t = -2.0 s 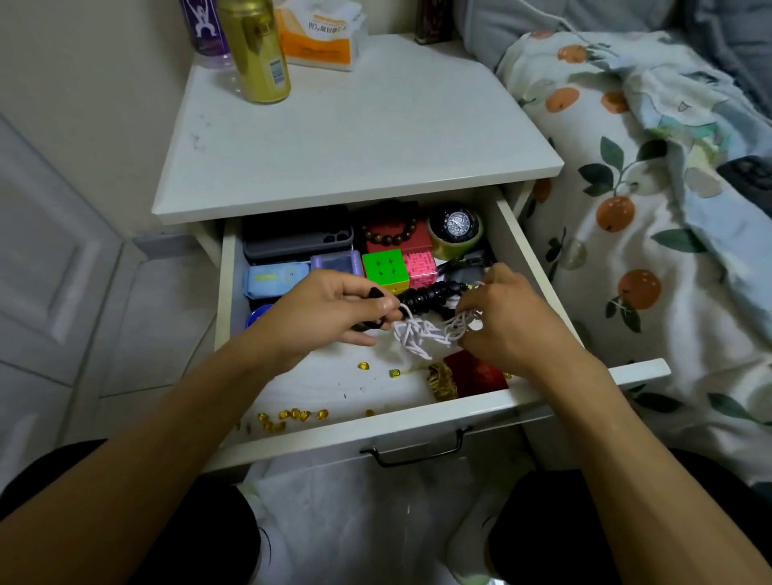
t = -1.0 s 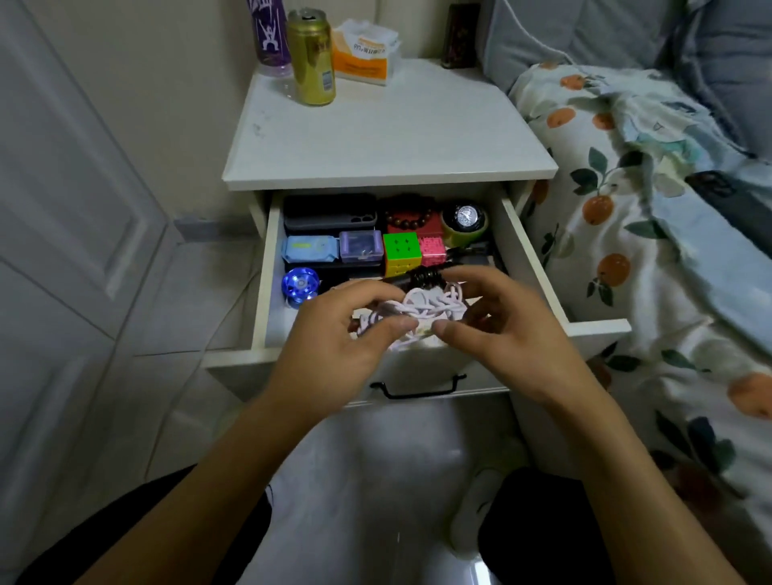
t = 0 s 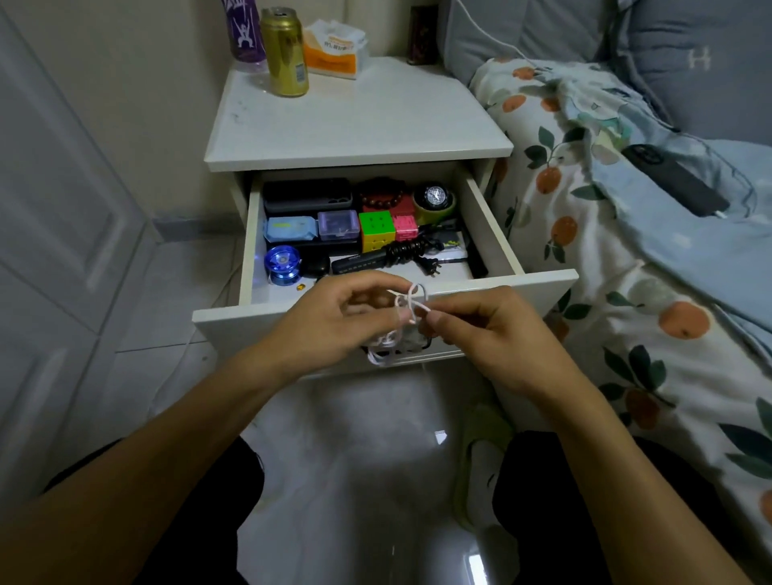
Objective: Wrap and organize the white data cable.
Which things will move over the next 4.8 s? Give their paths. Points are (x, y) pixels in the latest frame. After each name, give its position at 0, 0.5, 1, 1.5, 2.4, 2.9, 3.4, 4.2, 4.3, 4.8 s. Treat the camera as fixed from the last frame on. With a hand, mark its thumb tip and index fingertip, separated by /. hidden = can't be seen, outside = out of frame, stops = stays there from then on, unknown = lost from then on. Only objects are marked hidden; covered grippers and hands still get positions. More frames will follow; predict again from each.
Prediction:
white data cable: (402, 322) (383, 339) (410, 355) (424, 346) (446, 351) (434, 363) (449, 361) (416, 304) (405, 310) (396, 293)
left hand: (408, 315)/(416, 291) (397, 324)/(408, 315) (393, 298)/(401, 300) (428, 298)/(428, 297) (433, 323)/(445, 305) (423, 320)/(435, 318) (425, 303)/(432, 310) (383, 263)/(392, 272) (378, 249)/(384, 260) (368, 235)/(374, 238)
right hand: (426, 313)/(410, 314) (417, 327)/(419, 322) (450, 334)/(455, 338) (458, 312)/(461, 291) (457, 318)/(439, 313) (437, 338)/(434, 318) (456, 320)/(449, 313) (409, 265)/(403, 258) (396, 256)/(384, 249) (378, 248)/(378, 242)

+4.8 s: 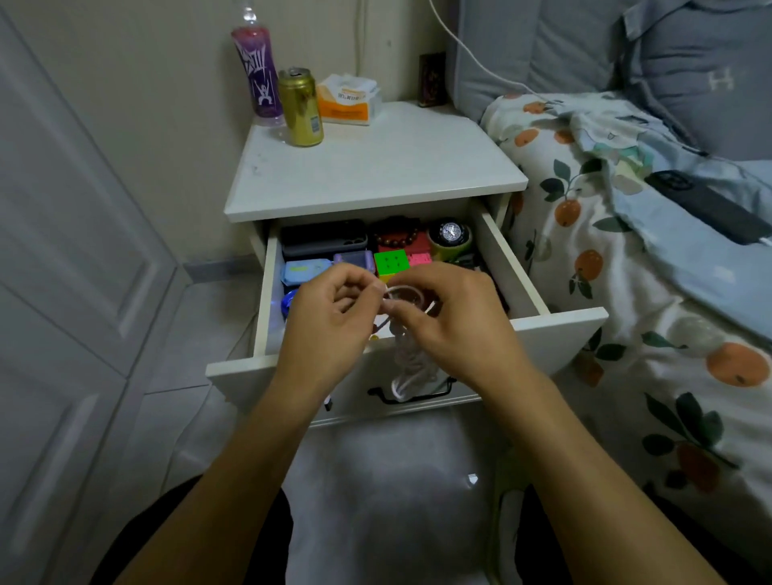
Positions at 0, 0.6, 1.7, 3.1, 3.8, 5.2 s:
white data cable: (408, 344) (403, 349) (387, 360) (419, 374) (460, 414) (476, 389)
left hand: (377, 283)/(383, 287) (364, 292)/(373, 294) (358, 293)/(367, 297) (403, 363)/(405, 347) (441, 380)/(445, 371) (446, 332)/(446, 345)
right hand: (387, 298)/(387, 291) (398, 299)/(391, 292) (411, 296)/(395, 294) (426, 347)/(423, 336) (450, 361)/(441, 369) (487, 325)/(502, 380)

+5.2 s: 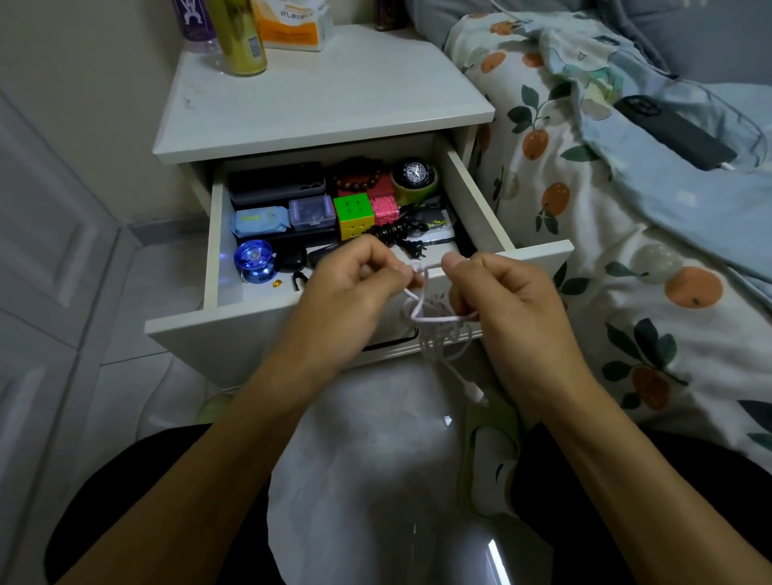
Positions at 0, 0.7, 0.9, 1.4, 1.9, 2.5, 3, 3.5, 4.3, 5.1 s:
white data cable: (437, 326) (409, 337) (383, 334) (313, 370) (333, 404) (386, 344) (374, 320) (379, 350) (394, 374) (363, 376)
left hand: (405, 269)/(405, 283) (379, 284)/(372, 295) (353, 278)/(347, 291) (332, 282)/(335, 288) (344, 282)/(337, 297) (390, 331)/(389, 325) (355, 285)/(352, 284) (379, 313)/(381, 307) (375, 310)/(383, 309) (347, 313)/(371, 314)
right hand: (446, 256)/(463, 313) (451, 264)/(434, 309) (390, 330)/(394, 324) (418, 315)/(410, 317) (353, 352)/(349, 354) (405, 313)/(396, 322) (423, 302)/(415, 314) (407, 296)/(402, 297) (409, 309)/(402, 325) (397, 320)/(389, 330)

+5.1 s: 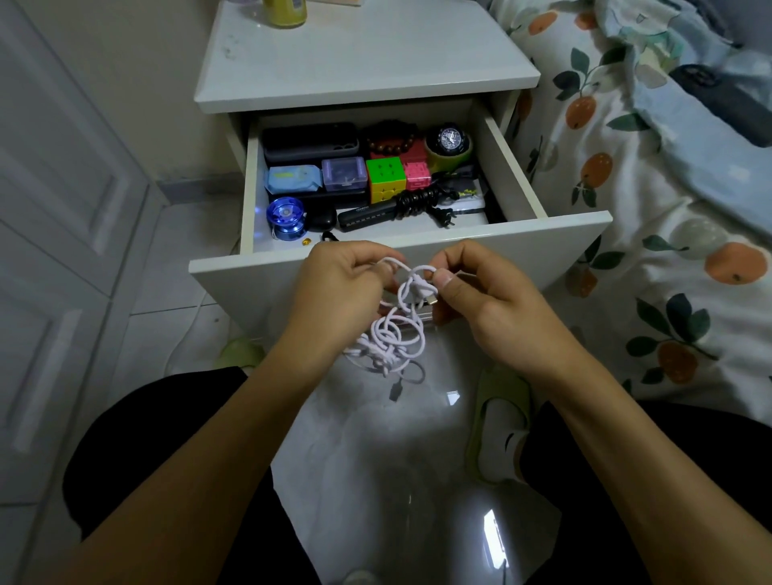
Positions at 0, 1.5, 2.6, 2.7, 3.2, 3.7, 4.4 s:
white data cable: (398, 326) (415, 336) (398, 315) (393, 310) (413, 320) (395, 331) (369, 355)
left hand: (384, 266)/(409, 267) (388, 263)/(397, 270) (372, 262)/(367, 250) (369, 258)/(362, 247) (420, 295)/(415, 285) (402, 293)/(412, 281) (384, 319)/(398, 318)
right hand: (436, 273)/(427, 283) (427, 273)/(425, 289) (434, 286)/(434, 253) (426, 296)/(438, 239) (423, 288)/(449, 278) (431, 287)/(427, 271) (409, 315)/(412, 314)

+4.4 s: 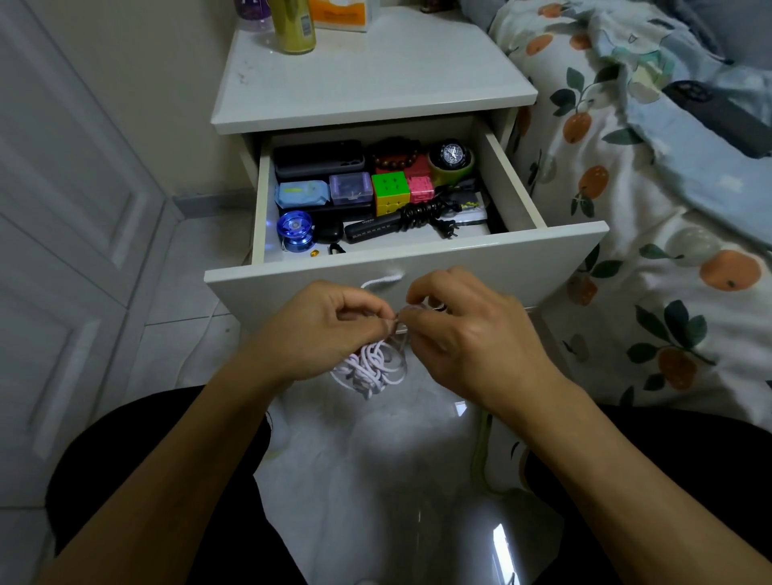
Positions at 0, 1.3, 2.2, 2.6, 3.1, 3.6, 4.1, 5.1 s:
white data cable: (373, 359) (392, 340) (399, 334) (393, 348) (410, 355) (413, 340) (416, 340) (413, 346)
left hand: (387, 325)/(400, 324) (379, 311)/(384, 316) (386, 340)/(383, 339) (400, 326)/(403, 324) (406, 326)/(412, 328) (392, 305)/(406, 320) (395, 302)/(399, 319) (403, 313)/(409, 326)
right hand: (410, 321)/(414, 321) (463, 259)/(485, 316) (439, 315)/(437, 326) (410, 326)/(412, 337) (418, 322)/(421, 329) (420, 324)/(427, 327) (426, 307)/(428, 324) (443, 303)/(454, 331)

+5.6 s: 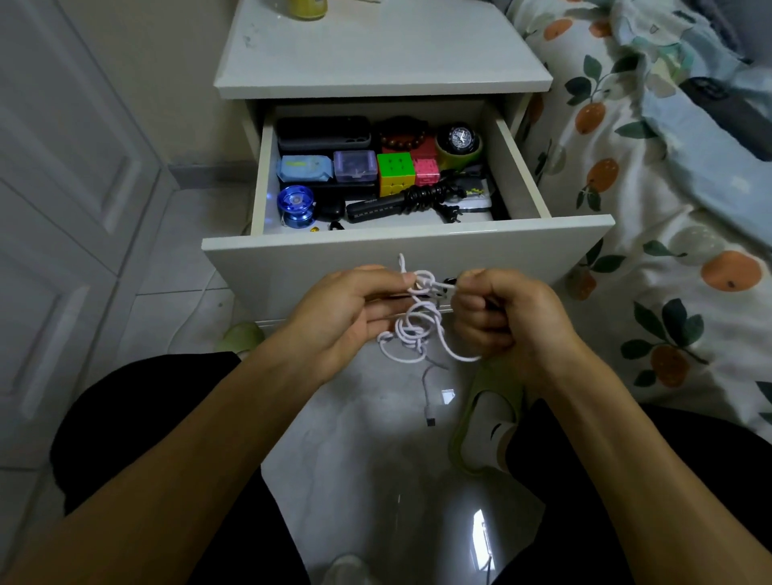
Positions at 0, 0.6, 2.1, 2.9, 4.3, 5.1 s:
white data cable: (417, 318) (403, 323) (408, 290) (423, 311) (433, 323) (415, 314)
left hand: (414, 287)/(420, 288) (396, 286)/(402, 288) (396, 269)/(406, 259) (404, 278)/(404, 290) (405, 301)/(413, 327) (382, 267)/(374, 290)
right hand: (458, 291)/(483, 307) (462, 283)/(484, 313) (432, 282)/(419, 286) (451, 277)/(448, 294) (530, 218)/(526, 255) (448, 302)/(478, 341)

